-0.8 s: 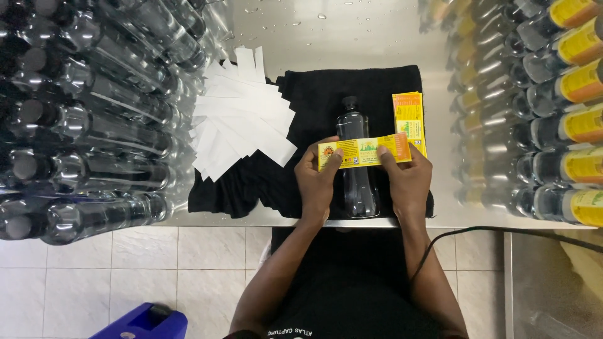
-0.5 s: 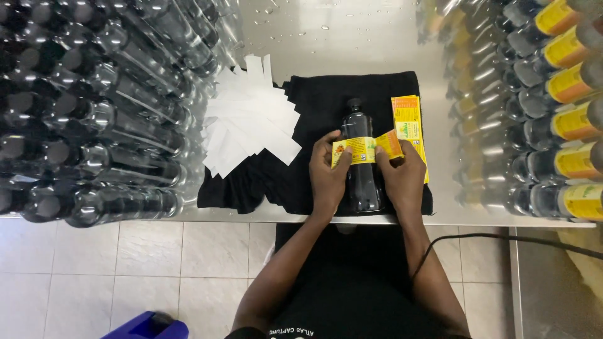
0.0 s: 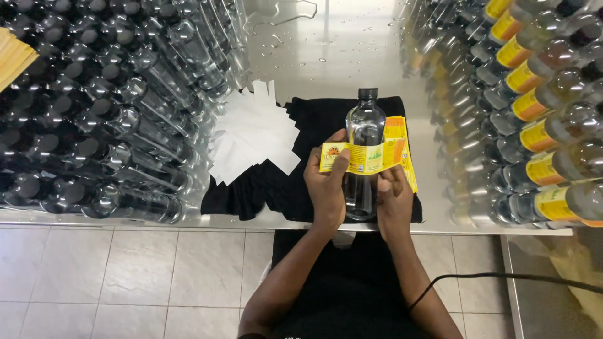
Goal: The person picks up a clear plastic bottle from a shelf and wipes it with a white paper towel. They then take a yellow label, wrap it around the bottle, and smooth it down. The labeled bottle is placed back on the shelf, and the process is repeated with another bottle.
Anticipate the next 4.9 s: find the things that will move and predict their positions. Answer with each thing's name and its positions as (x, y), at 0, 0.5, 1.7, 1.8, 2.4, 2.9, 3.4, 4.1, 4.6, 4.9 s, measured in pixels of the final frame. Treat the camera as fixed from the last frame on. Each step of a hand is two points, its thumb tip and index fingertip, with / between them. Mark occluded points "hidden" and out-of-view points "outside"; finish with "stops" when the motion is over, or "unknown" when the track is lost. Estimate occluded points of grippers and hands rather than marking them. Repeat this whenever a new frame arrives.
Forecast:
clear plastic bottle with black cap: (364, 156) (383, 165) (339, 188) (339, 190) (330, 200) (354, 176) (345, 180) (339, 184) (344, 187) (343, 189)
yellow and orange label: (366, 158) (382, 180) (341, 186) (339, 188) (328, 198) (363, 179) (351, 183) (339, 187) stops
left hand: (355, 154)/(342, 148) (331, 185)/(313, 163) (296, 169)/(323, 149) (299, 172)/(325, 153) (314, 181)/(340, 181) (331, 182)/(336, 157) (365, 193)/(343, 158) (355, 187)/(341, 165) (359, 188)/(345, 157) (351, 179)/(345, 162)
right hand: (383, 184)/(385, 154) (370, 215)/(366, 183) (346, 210)/(372, 178) (342, 212)/(369, 180) (334, 225)/(363, 197) (359, 207)/(369, 189) (345, 217)/(370, 194) (343, 222)/(374, 198) (349, 215)/(379, 207) (348, 218)/(375, 210)

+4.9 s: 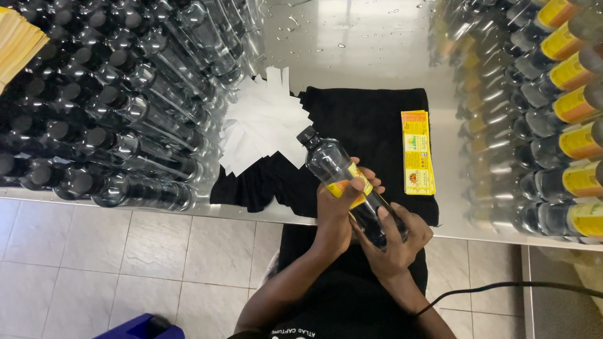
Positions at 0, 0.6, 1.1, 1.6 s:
clear plastic bottle with black cap: (353, 189) (358, 187) (351, 181) (423, 162)
yellow and orange label: (350, 186) (355, 185) (353, 180) (415, 169)
left hand: (362, 181)/(357, 160) (383, 191)/(362, 158) (381, 190)/(359, 162) (424, 231)/(399, 145)
right hand: (357, 217)/(386, 213) (371, 211)/(386, 219) (356, 217)/(382, 193) (401, 181)/(428, 155)

